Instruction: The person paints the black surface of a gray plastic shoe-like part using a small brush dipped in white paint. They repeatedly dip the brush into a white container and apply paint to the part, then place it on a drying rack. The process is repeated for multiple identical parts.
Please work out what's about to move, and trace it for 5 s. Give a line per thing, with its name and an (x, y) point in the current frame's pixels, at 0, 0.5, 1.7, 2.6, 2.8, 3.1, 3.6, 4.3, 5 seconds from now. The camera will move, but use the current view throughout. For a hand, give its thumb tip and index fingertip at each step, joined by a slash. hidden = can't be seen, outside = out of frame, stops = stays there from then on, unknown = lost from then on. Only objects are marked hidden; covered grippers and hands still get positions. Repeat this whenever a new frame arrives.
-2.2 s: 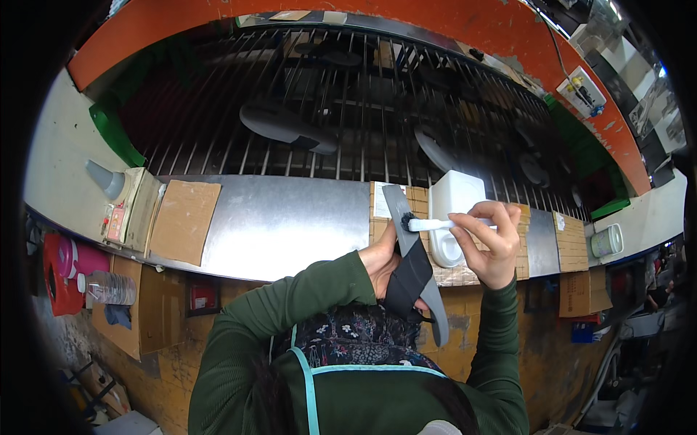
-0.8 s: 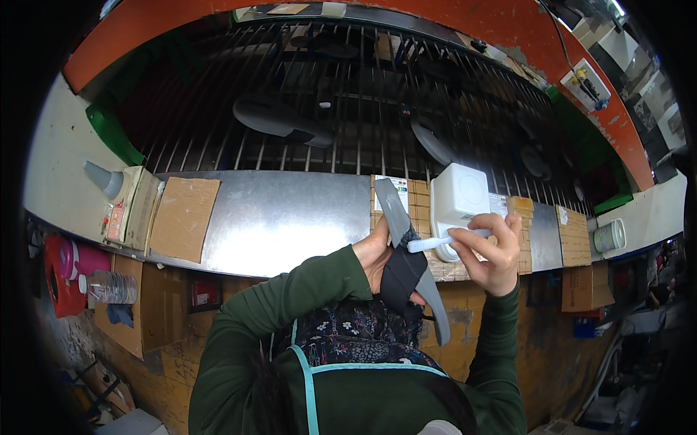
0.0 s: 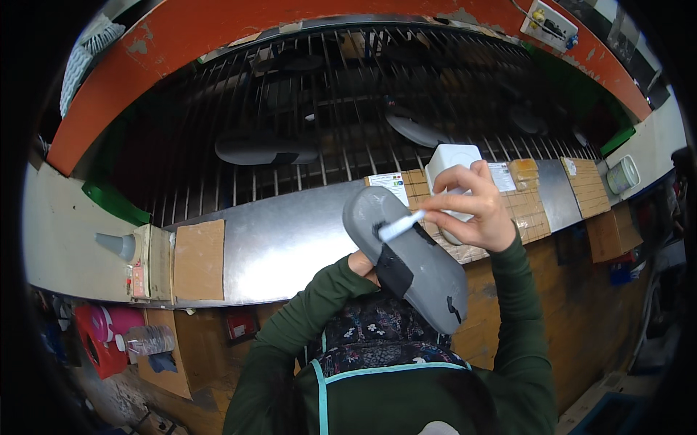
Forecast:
gray sandal with black strap: (405, 257) (378, 260) (333, 216) (385, 227) (380, 220) (378, 229) (380, 232) (382, 229) (377, 220)
small white brush: (418, 216) (439, 251) (485, 239) (466, 227) (433, 244) (419, 237) (428, 202) (431, 208) (427, 217)
left hand: (389, 234)/(413, 226) (343, 225)/(377, 224) (323, 243)/(314, 214) (375, 242)/(367, 229) (376, 243)/(368, 226) (376, 253)/(367, 235) (374, 261)/(367, 246) (375, 262)/(368, 245) (372, 252)/(364, 236)
right hand: (427, 220)/(425, 206) (451, 249)/(450, 238) (484, 242)/(487, 239) (466, 235)/(466, 230) (431, 249)/(431, 235) (420, 243)/(419, 230) (431, 213)/(433, 198) (436, 218)/(436, 203) (433, 224)/(431, 211)

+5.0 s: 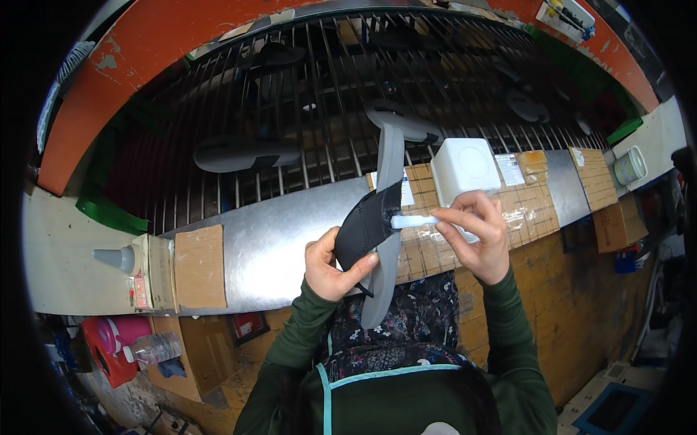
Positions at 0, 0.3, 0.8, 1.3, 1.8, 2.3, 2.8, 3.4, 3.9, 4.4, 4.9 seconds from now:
gray sandal with black strap: (378, 224) (376, 222) (383, 227) (378, 225) (376, 222) (371, 212) (368, 204) (372, 213) (338, 211) (320, 206) (325, 205)
small white brush: (431, 220) (429, 226) (439, 202) (432, 217) (431, 228) (426, 233) (424, 240) (421, 199) (399, 244) (405, 253) (404, 229)
left hand: (373, 258)/(365, 241) (370, 255)/(361, 236) (375, 259)/(367, 237) (373, 257)/(364, 238) (370, 252)/(360, 231) (365, 237)/(356, 216) (362, 224)/(352, 206) (366, 246)/(345, 191) (342, 241)/(310, 199) (348, 240)/(312, 217) (354, 247)/(319, 220)
right hand: (438, 227)/(435, 214) (437, 231)/(434, 217) (448, 210)/(448, 194) (442, 223)/(439, 210) (439, 234)/(437, 220) (434, 240)/(432, 225) (429, 246)/(428, 232) (424, 209)/(422, 196) (404, 249)/(397, 239) (409, 260)/(405, 247) (412, 237)/(410, 223)

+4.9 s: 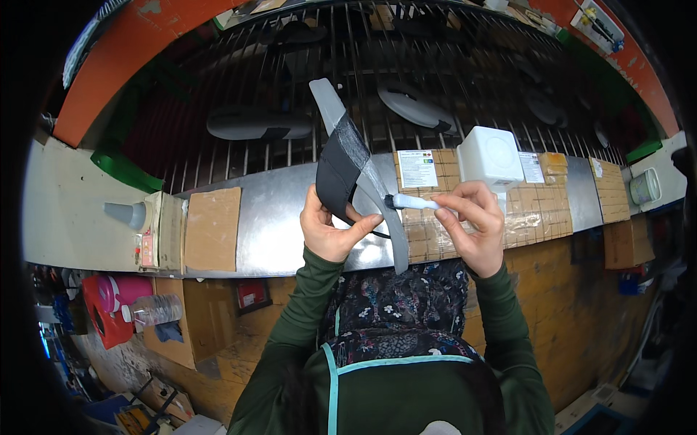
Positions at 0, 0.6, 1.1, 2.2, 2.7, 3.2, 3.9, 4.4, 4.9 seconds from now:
gray sandal with black strap: (354, 172) (350, 166) (348, 162) (389, 173) (386, 169) (389, 174) (358, 190) (333, 179) (346, 176)
small white brush: (430, 204) (435, 221) (440, 220) (453, 183) (450, 177) (448, 176) (424, 196) (384, 263) (381, 256)
left hand: (378, 217)/(345, 187) (372, 204)/(339, 172) (369, 184)/(337, 159) (377, 154)/(379, 158) (371, 148)/(374, 159) (375, 149)/(384, 163) (336, 180)/(352, 171) (308, 216)/(331, 193) (314, 192)/(341, 170)
right hand: (437, 214)/(436, 199) (440, 229)/(439, 215) (444, 228)/(444, 212) (456, 190)/(454, 175) (456, 184)/(454, 169) (457, 182)/(450, 169) (427, 207)/(421, 192) (398, 260)/(386, 247) (392, 257)/(387, 240)

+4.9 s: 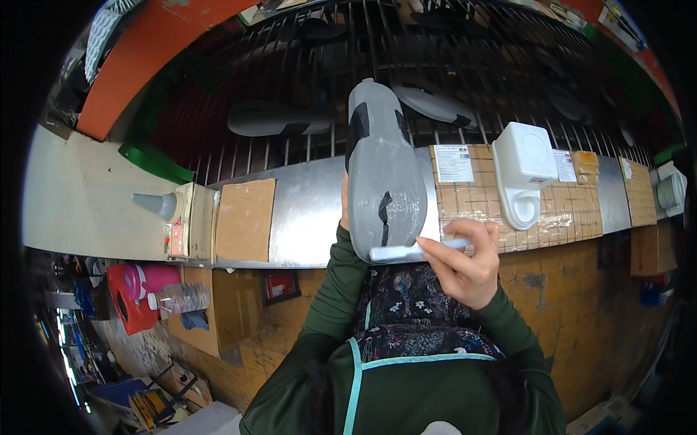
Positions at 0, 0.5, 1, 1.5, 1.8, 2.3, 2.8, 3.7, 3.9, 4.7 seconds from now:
gray sandal with black strap: (382, 170) (371, 170) (372, 184) (341, 173) (227, 148) (194, 126) hidden hidden hidden hidden
small white brush: (417, 250) (410, 255) (410, 163) (380, 218) (468, 166) (474, 158) (473, 144) (545, 231) (542, 225) (541, 233)
gray sandal with black strap: (279, 120) (279, 120) (279, 120) (279, 120) (279, 120) (279, 120) (279, 120) (372, 176) (399, 182) (392, 186)
left hand: (350, 185)/(377, 163) (355, 206)/(370, 173) (353, 202)/(368, 173) (323, 195)/(333, 167) (207, 160)/(203, 143) (197, 135)/(193, 141) (210, 147)/(204, 156) (385, 215)/(401, 189) (403, 233)/(405, 195) (369, 224)/(383, 192)
right hand: (428, 252)/(424, 234) (425, 247)/(418, 233) (428, 169)/(420, 150) (408, 219)/(396, 200) (464, 176)/(463, 160) (472, 163)/(471, 155) (475, 149)/(473, 142) (543, 229)/(545, 228) (540, 224)/(541, 222) (545, 233)/(536, 236)

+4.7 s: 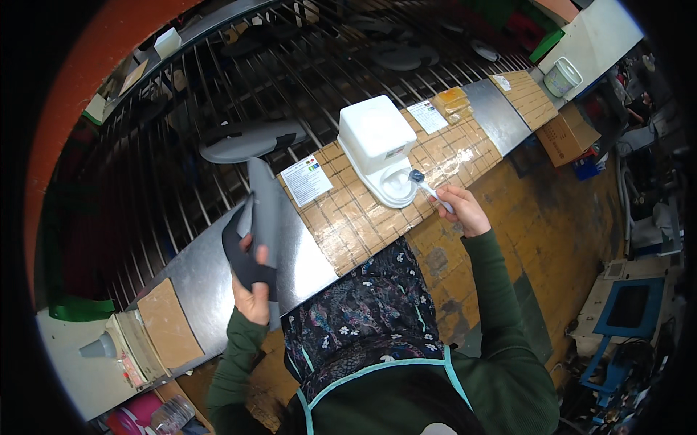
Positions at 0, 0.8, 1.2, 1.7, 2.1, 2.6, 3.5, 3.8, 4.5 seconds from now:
small white brush: (433, 194) (337, 216) (332, 179) (345, 152) (350, 160) (343, 167) (338, 181) (338, 185) (338, 199)
gray sandal with black strap: (256, 237) (318, 235) (314, 234) (309, 236) (310, 237) (305, 239) (305, 236) (303, 233) (295, 228)
left hand: (254, 285)/(255, 244) (294, 292)/(306, 229) (311, 294)/(315, 234) (317, 295)/(304, 233) (321, 294)/(290, 230) (300, 301)/(307, 234) (286, 273)/(289, 225) (280, 268)/(290, 221) (262, 262)/(281, 205)
right hand: (438, 192)/(430, 198) (344, 223)/(335, 206) (339, 186)/(331, 168) (352, 160)/(342, 145) (360, 165)/(347, 152) (354, 171)/(343, 158) (347, 187)/(338, 172) (348, 190)/(337, 175) (350, 200)/(337, 189)

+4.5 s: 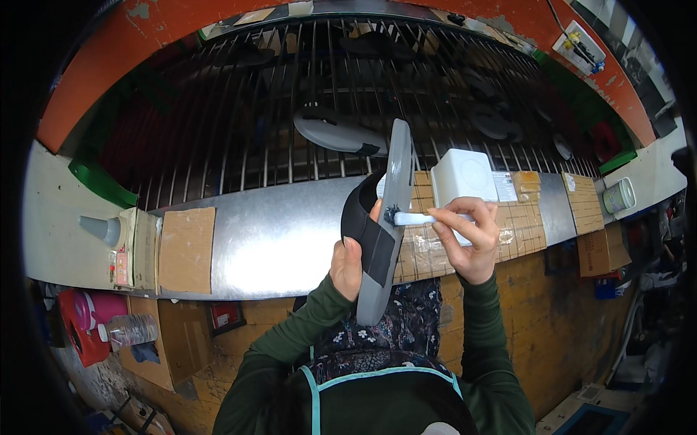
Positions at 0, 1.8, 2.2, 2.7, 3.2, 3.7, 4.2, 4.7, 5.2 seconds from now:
small white brush: (429, 219) (411, 242) (414, 241) (410, 250) (408, 259) (421, 245) (413, 252) (429, 281) (420, 264)
gray sandal with black strap: (381, 225) (362, 235) (365, 227) (363, 222) (359, 216) (370, 221) (366, 236) (351, 224) (349, 221)
left hand: (347, 238)/(370, 201) (338, 251)/(352, 209) (340, 242)/(356, 200) (338, 232)/(353, 191) (333, 225)/(348, 183) (325, 221)/(354, 180) (352, 264)/(348, 205) (382, 295)/(332, 191) (381, 301)/(339, 193)
right hand: (436, 225)/(434, 211) (412, 255)/(415, 240) (415, 250)/(417, 233) (412, 258)/(413, 243) (410, 265)/(411, 250) (417, 257)/(419, 241) (417, 257)/(412, 245) (432, 286)/(428, 274) (426, 273)/(425, 258)

